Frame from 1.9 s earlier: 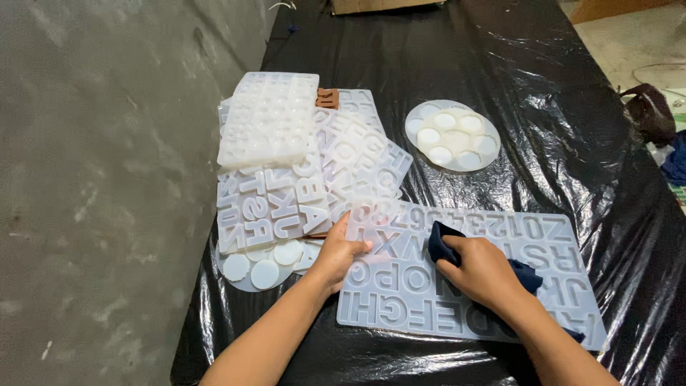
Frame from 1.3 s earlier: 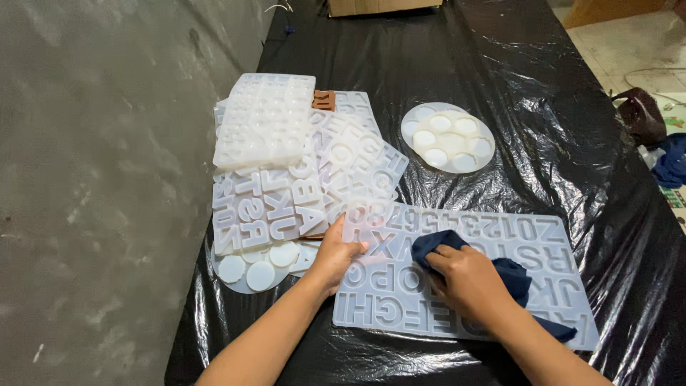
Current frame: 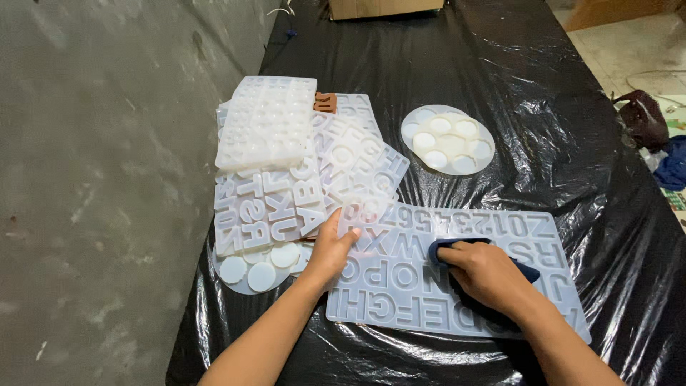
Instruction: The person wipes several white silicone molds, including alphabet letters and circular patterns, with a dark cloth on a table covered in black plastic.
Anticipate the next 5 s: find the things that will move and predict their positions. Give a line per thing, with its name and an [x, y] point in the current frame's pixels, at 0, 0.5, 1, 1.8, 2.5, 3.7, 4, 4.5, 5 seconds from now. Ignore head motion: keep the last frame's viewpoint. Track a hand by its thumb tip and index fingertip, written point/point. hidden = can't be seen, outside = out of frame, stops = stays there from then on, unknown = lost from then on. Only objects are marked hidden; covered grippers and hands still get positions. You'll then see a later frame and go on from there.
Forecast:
dark blue cloth: [472, 253] [469, 252] [462, 252] [464, 257] [461, 260] [492, 294] [489, 292] [489, 288] [498, 300]
right hand: [456, 267]/[436, 256] [456, 255]/[446, 240] [463, 260]/[470, 265] [457, 262]/[460, 260] [462, 255]/[458, 256] [476, 270]/[465, 251] [474, 257]/[468, 239] [491, 259]/[492, 242] [495, 269]/[499, 277]

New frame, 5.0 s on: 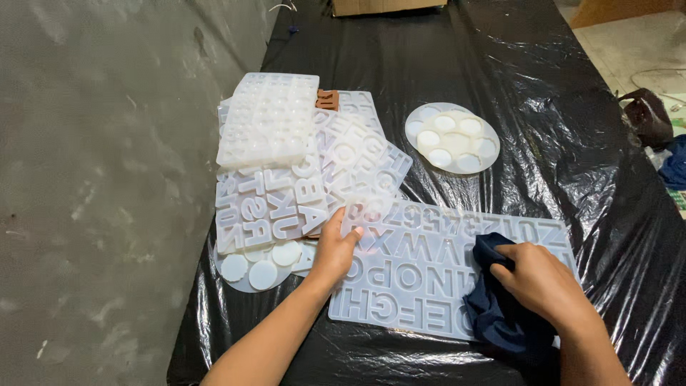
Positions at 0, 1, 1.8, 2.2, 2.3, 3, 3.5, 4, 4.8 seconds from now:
dark blue cloth: [501, 300] [503, 311] [530, 286] [549, 288] [552, 288] [585, 291] [587, 294] [583, 296] [599, 296]
right hand: [498, 269]/[502, 277] [499, 279]/[505, 281] [566, 236]/[559, 228] unknown

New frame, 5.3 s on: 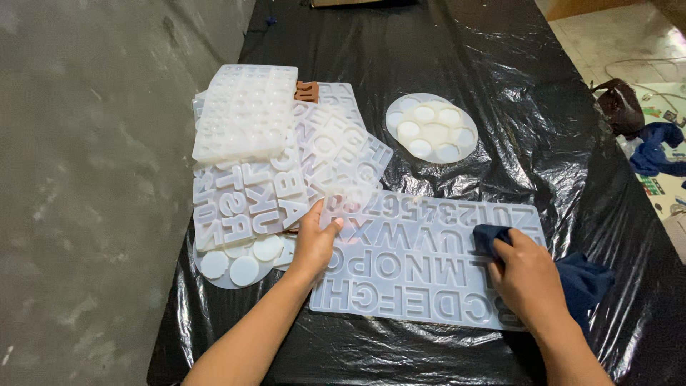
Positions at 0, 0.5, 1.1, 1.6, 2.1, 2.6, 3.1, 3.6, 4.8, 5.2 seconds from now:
dark blue cloth: [566, 276] [562, 281] [563, 278] [565, 248] [586, 281] [579, 278] [579, 278] [600, 284] [598, 285] [583, 281]
right hand: [492, 265]/[496, 254] [482, 269]/[490, 262] [488, 265]/[491, 256] [549, 248]/[556, 261] [514, 258]/[529, 264] [510, 265]/[512, 256] [502, 260]/[513, 254] [527, 253]/[527, 251] [531, 252]/[532, 262] [510, 256]/[517, 258]

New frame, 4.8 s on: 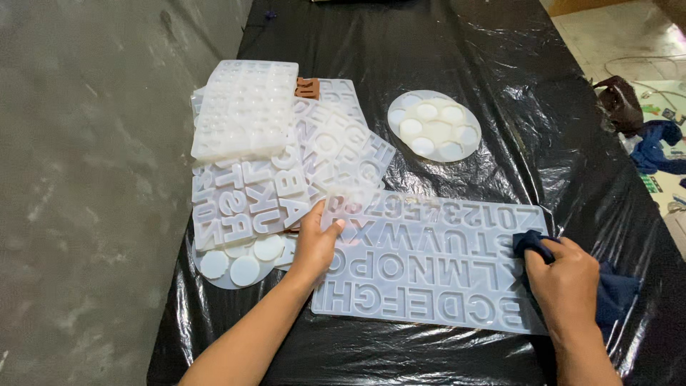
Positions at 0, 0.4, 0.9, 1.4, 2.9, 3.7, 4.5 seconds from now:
dark blue cloth: [600, 285] [586, 281] [592, 281] [616, 282] [613, 295] [603, 293] [602, 288]
right hand: [533, 252]/[534, 261] [512, 256]/[519, 258] [517, 254]/[521, 252] [567, 243]/[573, 267] [529, 257]/[557, 261] [535, 256]/[544, 258] [520, 255]/[539, 254]

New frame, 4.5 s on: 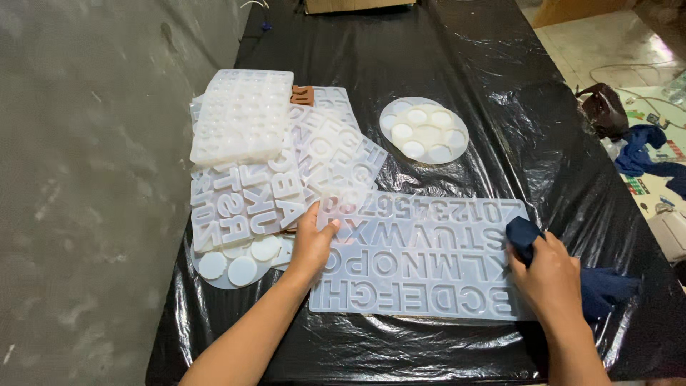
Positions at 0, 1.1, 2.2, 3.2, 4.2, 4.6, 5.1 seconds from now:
large translucent alphabet and number silicone mold: [426, 254] [425, 256] [442, 253] [446, 251] [447, 252] [451, 253] [453, 253]
dark blue cloth: [586, 281] [529, 240] [391, 247] [400, 259] [386, 249] [384, 254] [384, 257]
left hand: [336, 224]/[340, 205] [339, 220]/[341, 202] [344, 218]/[363, 201] [340, 217]/[367, 206] [344, 222]/[362, 216] [345, 223]/[357, 218] [342, 223]/[355, 219]
right hand: [509, 252]/[527, 250] [518, 249]/[529, 248] [372, 273]/[372, 250] [367, 285]/[376, 282] [371, 273]/[374, 266] [374, 285]/[376, 276] [373, 278]/[368, 272]

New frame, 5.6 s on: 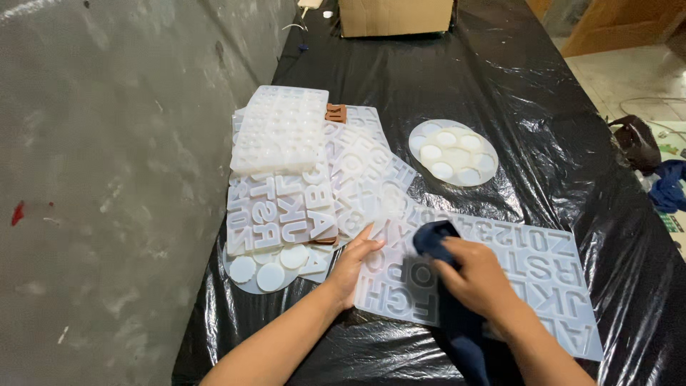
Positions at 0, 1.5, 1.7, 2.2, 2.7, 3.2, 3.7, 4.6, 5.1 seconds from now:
large translucent alphabet and number silicone mold: [480, 279] [476, 273] [476, 273] [477, 270] [476, 272] [476, 271] [474, 272] [462, 255] [463, 255]
dark blue cloth: [452, 295] [426, 277] [427, 281] [425, 278] [430, 278] [428, 285] [435, 304] [454, 267] [451, 270]
left hand: [382, 244]/[388, 222] [368, 237]/[375, 229] [367, 238]/[374, 229] [366, 237]/[374, 232] [368, 236]/[369, 226] [366, 238]/[372, 232] [362, 235]/[369, 231] [361, 230]/[367, 226] [358, 232]/[364, 225]
right hand: [432, 262]/[434, 261] [405, 287]/[409, 279] [407, 292]/[400, 282] [406, 291]/[416, 286] [418, 281]/[415, 269] [418, 301]/[406, 284] [427, 287]/[407, 275] [434, 275]/[426, 260] [444, 285]/[418, 270]

